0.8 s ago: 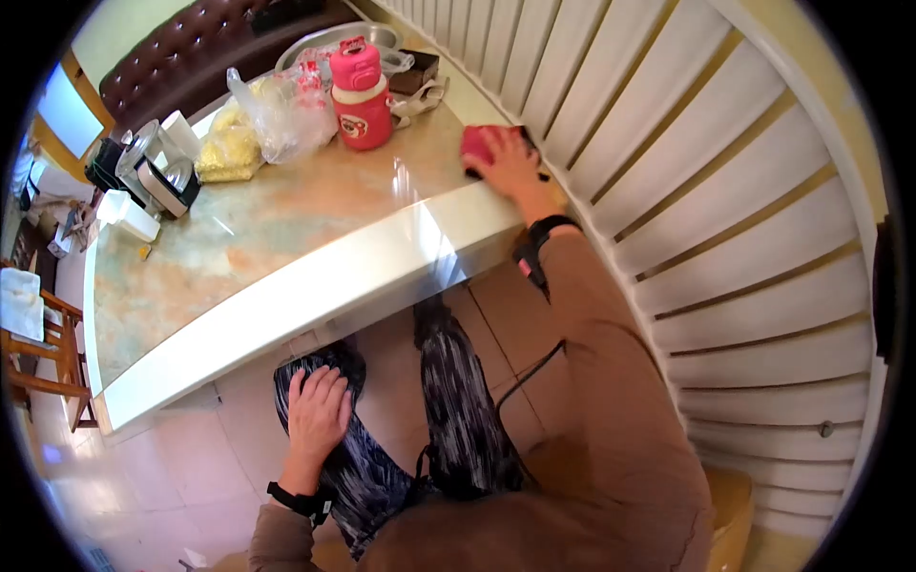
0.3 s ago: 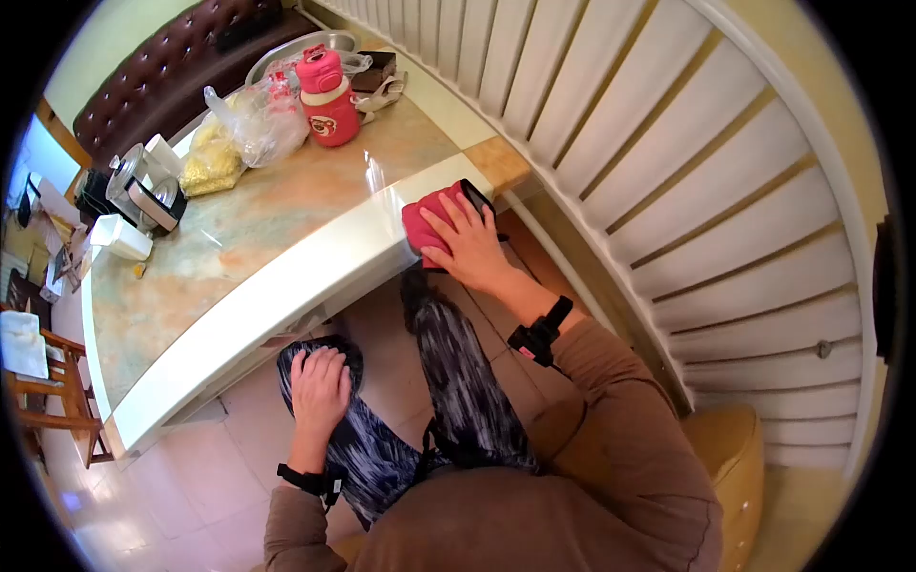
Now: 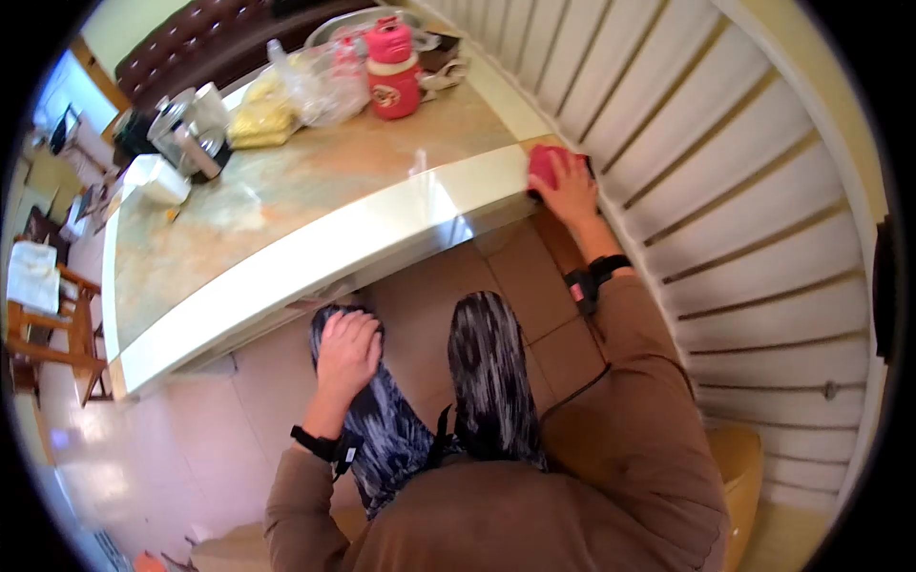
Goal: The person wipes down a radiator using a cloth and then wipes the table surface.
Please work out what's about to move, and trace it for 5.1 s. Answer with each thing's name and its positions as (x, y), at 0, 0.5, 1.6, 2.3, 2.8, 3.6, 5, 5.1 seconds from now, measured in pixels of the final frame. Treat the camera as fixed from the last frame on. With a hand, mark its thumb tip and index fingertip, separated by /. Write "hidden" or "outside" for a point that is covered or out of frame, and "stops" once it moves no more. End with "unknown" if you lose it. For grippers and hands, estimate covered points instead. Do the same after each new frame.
pink cloth with black edge: (558, 170) (482, 156) (461, 153) (206, 284) (135, 333) (128, 331) (112, 216) (114, 205)
left hand: (376, 336)/(375, 323) (378, 364)/(373, 345) (396, 406)/(391, 409) (374, 473)/(342, 466) (342, 490)/(322, 476) (130, 405)/(130, 405) (137, 374)/(125, 363) (138, 374)/(128, 366)
right hand: (530, 180)/(553, 153) (475, 185)/(468, 143) (460, 168)/(457, 134) (211, 327)/(195, 287) (147, 371)/(126, 339) (137, 367)/(122, 340) (105, 244)/(109, 213) (107, 233)/(112, 202)

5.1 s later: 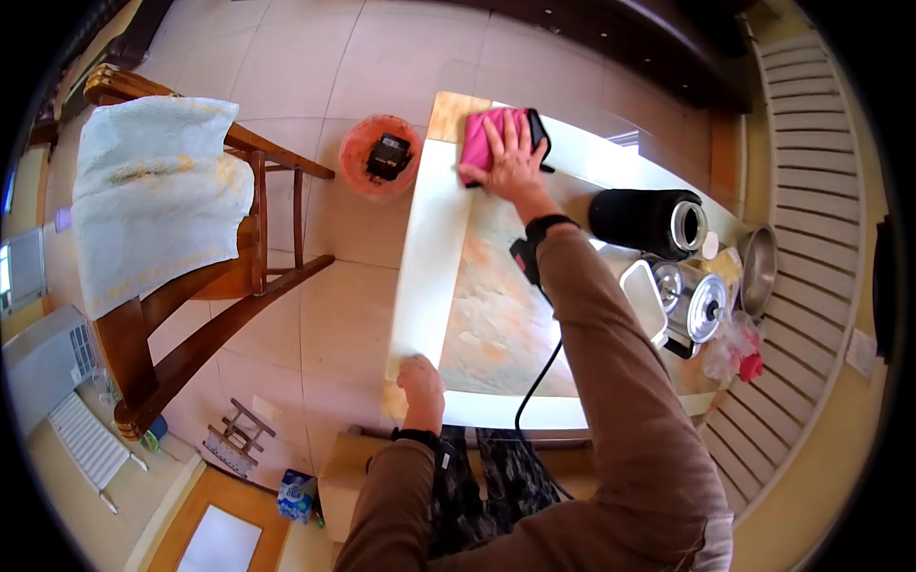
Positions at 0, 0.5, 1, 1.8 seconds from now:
pink cloth with black edge: (502, 142) (473, 213) (454, 197) (474, 86)
right hand: (460, 170)/(489, 119) (437, 251)/(455, 197) (419, 243)/(431, 185) (438, 105)/(464, 64)

